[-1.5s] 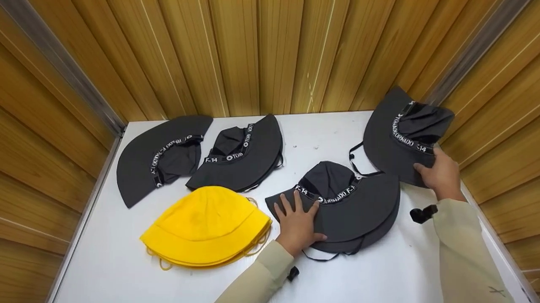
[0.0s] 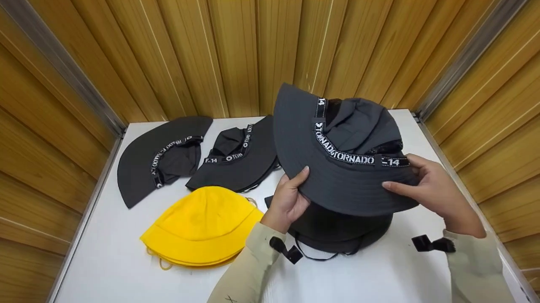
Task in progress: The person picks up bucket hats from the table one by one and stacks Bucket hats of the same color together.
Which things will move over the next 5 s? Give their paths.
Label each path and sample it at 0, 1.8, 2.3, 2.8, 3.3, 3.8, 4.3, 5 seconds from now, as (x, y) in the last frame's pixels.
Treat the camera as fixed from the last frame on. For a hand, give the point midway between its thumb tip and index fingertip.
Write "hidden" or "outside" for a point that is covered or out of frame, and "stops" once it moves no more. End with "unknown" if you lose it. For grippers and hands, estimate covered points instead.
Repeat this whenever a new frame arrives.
dark gray bucket hat with lettered band: (346, 151) (347, 168) (341, 198) (337, 202) (335, 203) stops
left hand: (313, 165) (289, 171) (287, 190) (288, 202) (285, 200) (242, 164) (211, 175) (213, 160)

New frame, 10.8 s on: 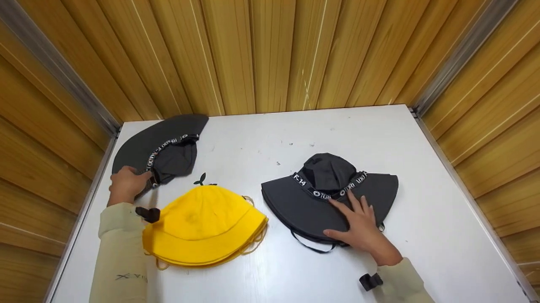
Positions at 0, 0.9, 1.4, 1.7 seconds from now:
dark gray bucket hat with lettered band: (157, 153) (166, 156) (179, 142) (207, 127)
left hand: (146, 175) (142, 176) (163, 152) (192, 147)

